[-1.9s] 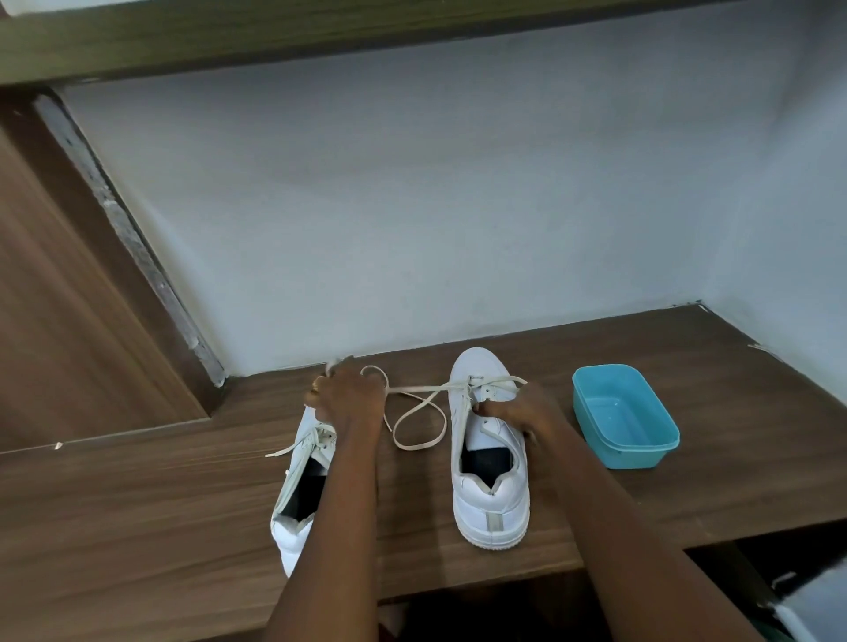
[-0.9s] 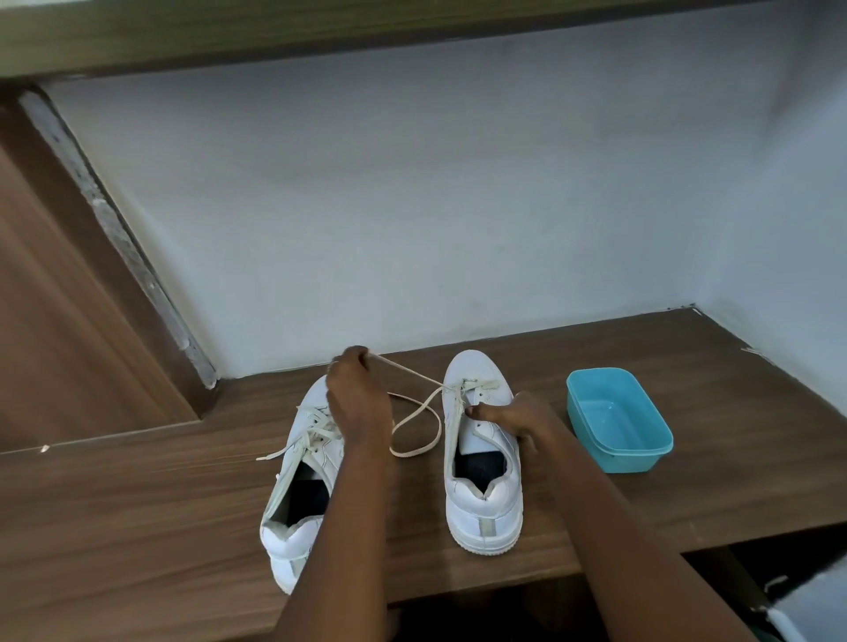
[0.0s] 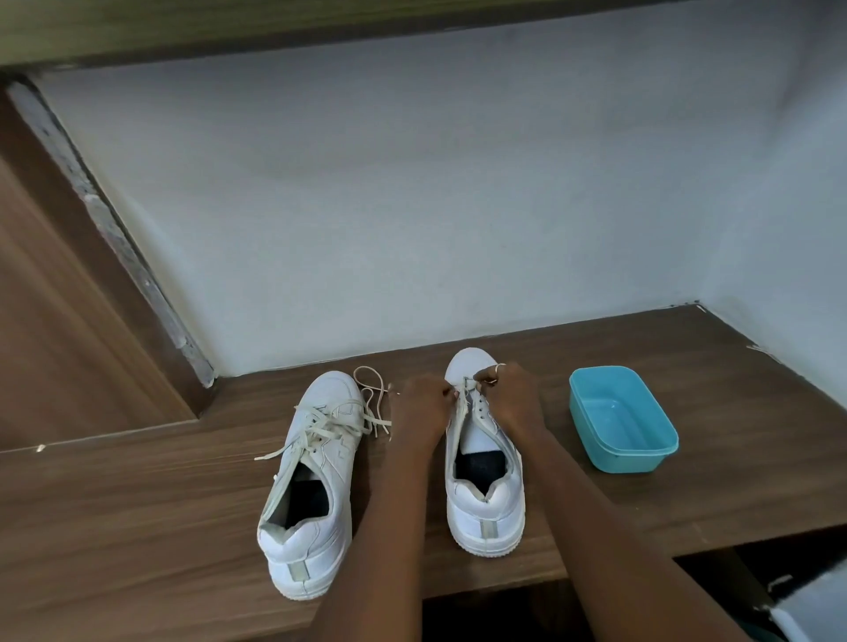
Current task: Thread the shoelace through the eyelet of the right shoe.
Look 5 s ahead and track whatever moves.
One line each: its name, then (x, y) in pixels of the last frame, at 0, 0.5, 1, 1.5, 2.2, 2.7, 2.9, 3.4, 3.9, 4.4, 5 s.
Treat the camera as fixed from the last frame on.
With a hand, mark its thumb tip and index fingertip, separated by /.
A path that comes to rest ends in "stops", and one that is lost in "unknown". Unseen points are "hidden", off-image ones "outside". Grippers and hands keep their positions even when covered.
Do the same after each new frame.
cream shoelace: (461, 388) (463, 385) (460, 388) (461, 385) (461, 386) (462, 384) (464, 383) (457, 387) (454, 383) (451, 363) (426, 369)
left hand: (451, 386)/(446, 400) (439, 380)/(449, 375) (430, 394)/(443, 394) (442, 393)/(449, 389) (440, 397)/(444, 396) (435, 398)/(447, 395) (443, 384)/(441, 413) (442, 397)/(445, 411) (444, 377)/(444, 401) (449, 356)/(450, 361) (421, 318)/(424, 312)
right hand: (487, 382)/(478, 375) (495, 392)/(486, 386) (495, 394)/(485, 385) (490, 385)/(473, 374) (483, 388)/(483, 393) (506, 387)/(482, 368) (501, 389)/(478, 379) (494, 390)/(476, 389) (489, 376)/(474, 365) (457, 364)/(452, 356) (428, 344)/(429, 323)

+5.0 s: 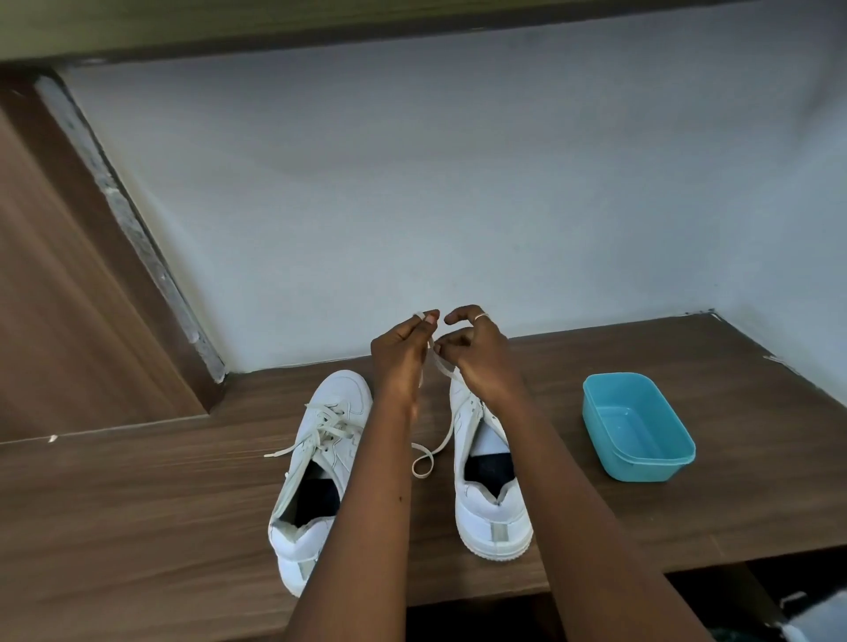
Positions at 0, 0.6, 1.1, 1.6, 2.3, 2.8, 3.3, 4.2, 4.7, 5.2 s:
cream shoelace: (439, 371) (425, 400) (421, 410) (411, 401) (415, 402) (407, 440) (414, 450) (484, 387) (494, 396) (496, 398)
left hand: (435, 319)/(439, 313) (429, 323)/(437, 322) (435, 321)/(437, 328) (410, 316)/(413, 306) (416, 318)/(418, 313) (426, 323)/(429, 319) (408, 314)/(408, 315) (481, 387)/(471, 366) (481, 392)/(462, 365) (482, 396)/(461, 367)
right hand: (442, 345)/(443, 324) (416, 356)/(414, 352) (409, 353)/(410, 356) (414, 427)/(424, 424) (413, 408)/(412, 406) (406, 360)/(403, 365) (448, 383)/(439, 372) (507, 390)/(499, 393) (521, 406)/(512, 398) (505, 401)/(501, 395)

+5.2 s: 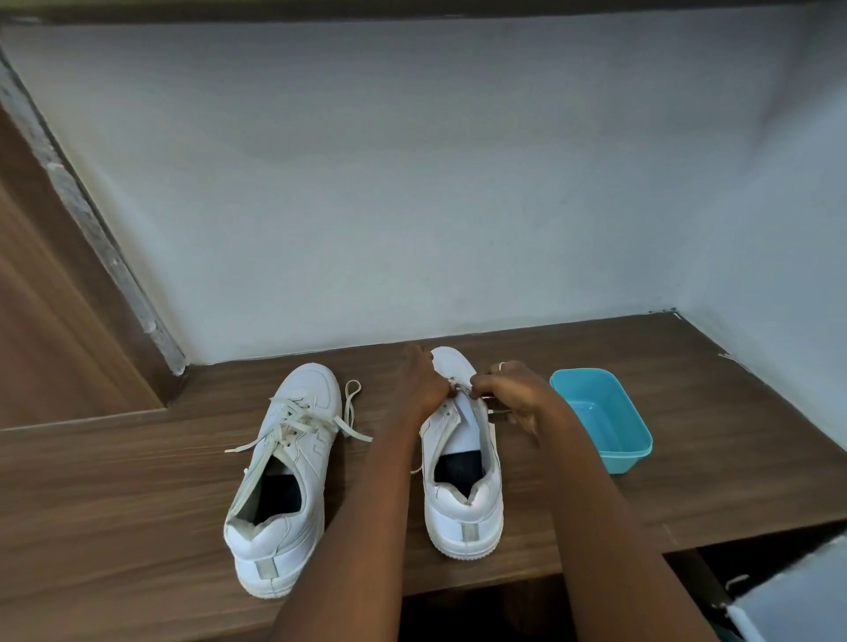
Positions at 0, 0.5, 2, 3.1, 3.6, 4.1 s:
cream shoelace: (464, 392) (462, 389) (447, 388) (458, 389) (454, 386) (462, 388)
left hand: (451, 390)/(431, 361) (451, 391)/(432, 366) (427, 363)/(428, 364) (396, 359)/(405, 356) (428, 374)/(427, 381) (427, 381)/(432, 375)
right hand: (473, 396)/(470, 389) (475, 393)/(465, 394) (490, 383)/(489, 386) (542, 378)/(548, 376) (477, 387)/(469, 387) (533, 385)/(541, 382)

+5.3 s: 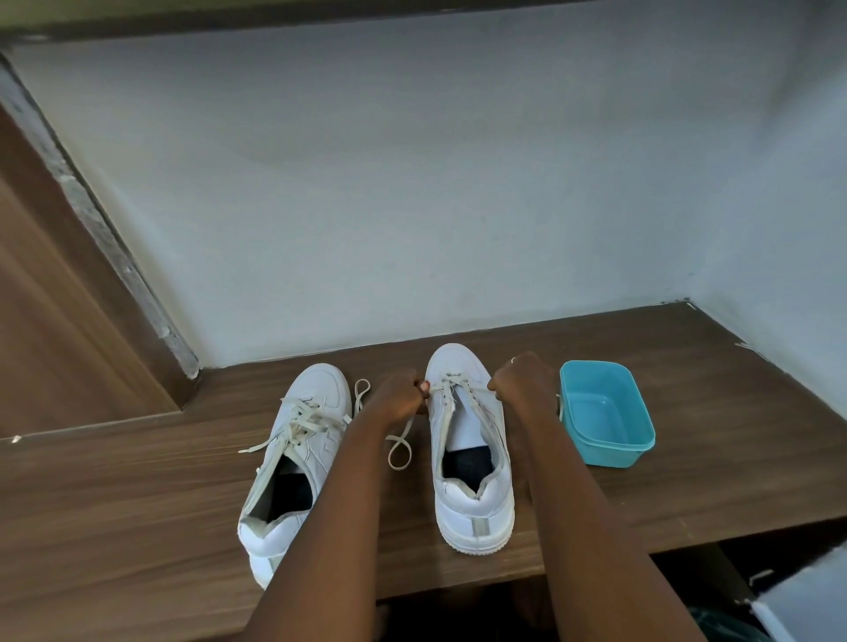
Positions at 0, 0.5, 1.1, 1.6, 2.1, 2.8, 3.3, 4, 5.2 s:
cream shoelace: (461, 384) (460, 384) (458, 386) (411, 378) (436, 349) (464, 341) (463, 353) (469, 349) (428, 395)
left hand: (422, 383)/(429, 396) (420, 378)/(419, 389) (411, 360)/(405, 398) (412, 322)/(420, 350) (443, 347)/(447, 343) (414, 359)/(426, 366) (431, 362)/(436, 353) (431, 350)/(447, 360) (432, 346)/(438, 369)

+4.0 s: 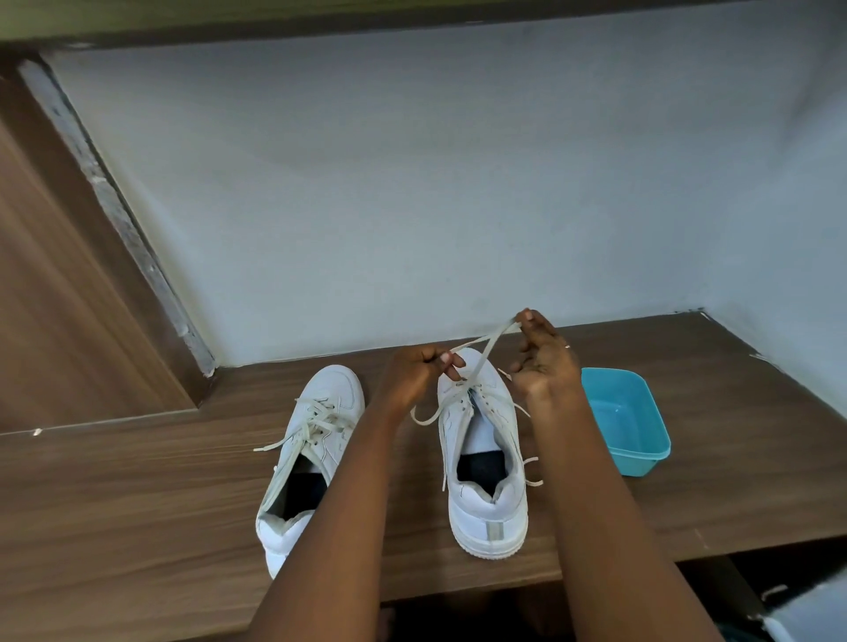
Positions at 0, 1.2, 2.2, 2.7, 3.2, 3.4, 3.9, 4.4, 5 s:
cream shoelace: (484, 353) (443, 398) (486, 359) (482, 360) (490, 356) (495, 357) (491, 357) (480, 357) (469, 381)
left hand: (447, 354)/(463, 365) (448, 350)/(454, 373) (381, 386)/(384, 392) (483, 355)/(486, 355) (479, 361)/(482, 369) (464, 363)/(467, 366) (433, 358)/(440, 374) (402, 352)/(409, 360) (481, 362)/(481, 337)
right hand: (514, 321)/(521, 314) (447, 351)/(448, 375) (551, 328)/(557, 324) (481, 328)/(478, 330) (513, 327)/(512, 335) (529, 326)/(537, 339) (544, 332)/(563, 342) (542, 352)/(549, 347) (479, 360)/(476, 353)

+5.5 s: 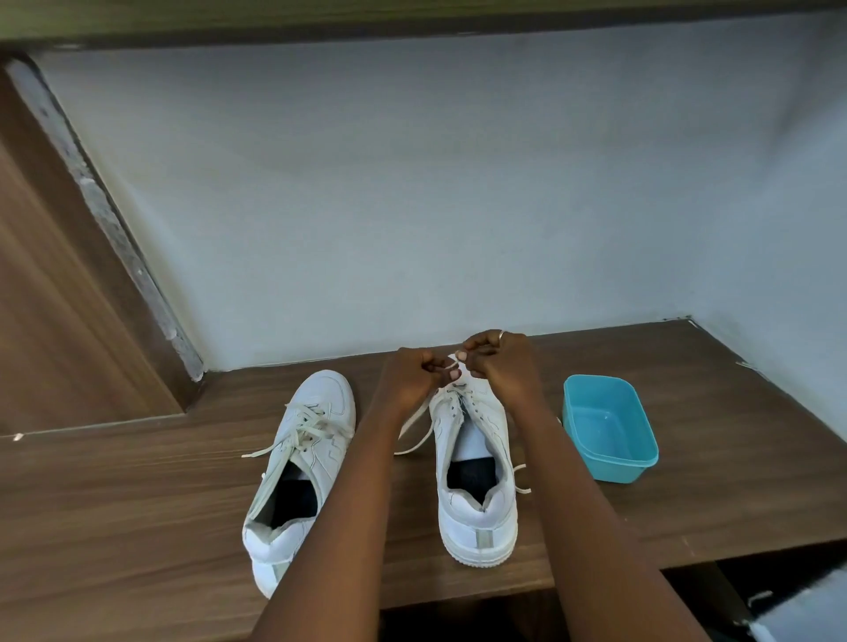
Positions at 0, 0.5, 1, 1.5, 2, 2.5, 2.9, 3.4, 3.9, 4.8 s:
cream shoelace: (457, 380) (461, 395) (476, 397) (476, 396) (482, 397) (514, 397) (517, 409) (474, 403) (515, 411) (471, 398)
left hand: (456, 373)/(451, 375) (452, 399)/(455, 395) (463, 399)/(453, 372) (473, 401)/(441, 383) (475, 403)/(456, 380) (462, 399)/(460, 392) (449, 392)/(449, 389) (462, 392)/(463, 390) (437, 382)/(449, 390) (442, 389)/(442, 406)
right hand: (461, 355)/(465, 353) (469, 401)/(472, 393) (489, 401)/(490, 371) (490, 400)/(488, 382) (489, 405)/(484, 405) (579, 377)/(567, 366) (557, 351)/(541, 346) (484, 402)/(481, 403) (560, 406)/(565, 404) (498, 395)/(494, 398)

